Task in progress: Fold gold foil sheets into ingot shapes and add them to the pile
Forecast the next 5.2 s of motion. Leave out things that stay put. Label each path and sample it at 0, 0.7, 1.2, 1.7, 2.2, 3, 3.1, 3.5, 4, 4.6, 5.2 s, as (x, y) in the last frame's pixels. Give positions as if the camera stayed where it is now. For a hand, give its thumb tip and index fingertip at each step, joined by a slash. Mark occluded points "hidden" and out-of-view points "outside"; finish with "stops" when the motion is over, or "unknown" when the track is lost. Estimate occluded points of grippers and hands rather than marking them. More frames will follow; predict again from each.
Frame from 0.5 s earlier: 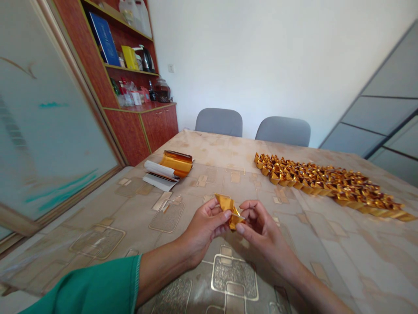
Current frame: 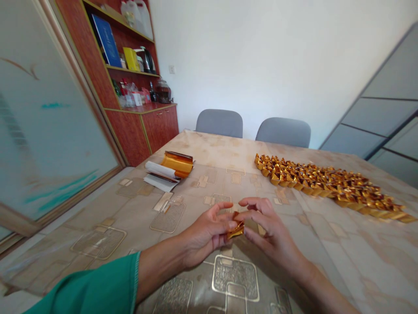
folded gold foil piece: (236, 228) (239, 219) (240, 219) (233, 218) (236, 221) (237, 220) (237, 218) (238, 217) (239, 215) (239, 213) (237, 210)
left hand: (240, 224)/(232, 206) (235, 215)/(237, 216) (238, 215)/(237, 210) (232, 209)/(228, 211) (236, 216)/(230, 219) (236, 216)/(230, 218) (236, 216)/(231, 218) (239, 219)/(234, 220) (241, 221)/(243, 228) (241, 218)/(245, 221) (239, 215)/(238, 218)
right hand: (242, 226)/(234, 223) (240, 221)/(243, 232) (238, 220)/(245, 231) (249, 217)/(244, 203) (240, 234)/(234, 232) (239, 242)/(232, 233) (240, 241)/(231, 234) (238, 228)/(242, 231) (240, 222)/(249, 230) (241, 219)/(240, 226) (243, 221)/(243, 221)

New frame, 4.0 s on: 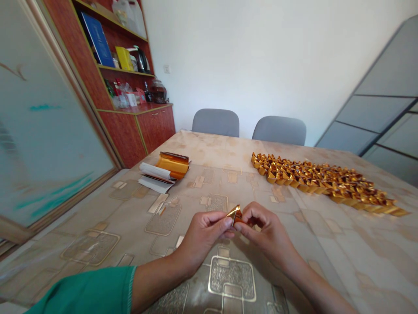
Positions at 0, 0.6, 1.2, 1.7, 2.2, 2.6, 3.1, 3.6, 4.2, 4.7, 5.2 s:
left hand: (237, 221)/(239, 227) (236, 218)/(241, 221) (235, 215)/(234, 218) (233, 214)/(233, 214) (232, 213)/(233, 212) (234, 215)/(233, 215) (235, 218)/(235, 216) (232, 212)/(223, 210) (232, 214)/(223, 213) (231, 212)/(226, 210) (233, 215)/(228, 209)
right hand: (236, 222)/(245, 230) (237, 219)/(236, 226) (239, 221)/(239, 221) (237, 221)/(241, 219) (239, 220)/(241, 213) (240, 218)/(242, 227) (239, 219)/(241, 223) (235, 220)/(237, 222) (235, 219)/(237, 224) (239, 215)/(242, 224) (235, 218)/(242, 228)

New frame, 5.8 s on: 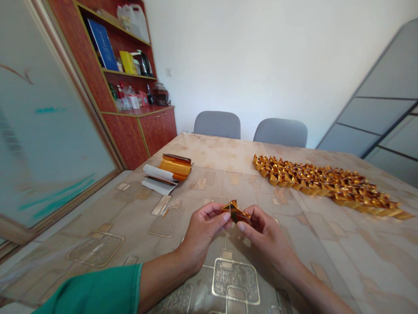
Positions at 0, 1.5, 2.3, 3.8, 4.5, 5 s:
folded gold foil piece: (235, 212) (236, 215) (234, 213) (235, 220) (234, 221) (237, 218)
right hand: (237, 223)/(242, 225) (236, 222)/(242, 231) (240, 220)/(245, 229) (237, 223)/(243, 234) (236, 224)/(242, 235) (239, 221)/(245, 233)

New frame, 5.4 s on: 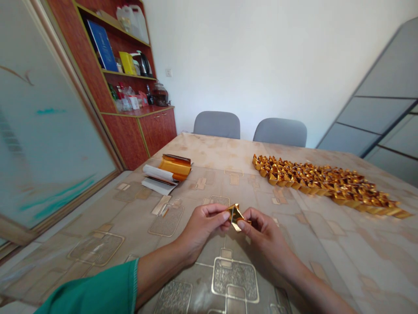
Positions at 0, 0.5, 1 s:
left hand: (235, 216)/(235, 214) (236, 215)/(234, 211) (239, 218)/(232, 223)

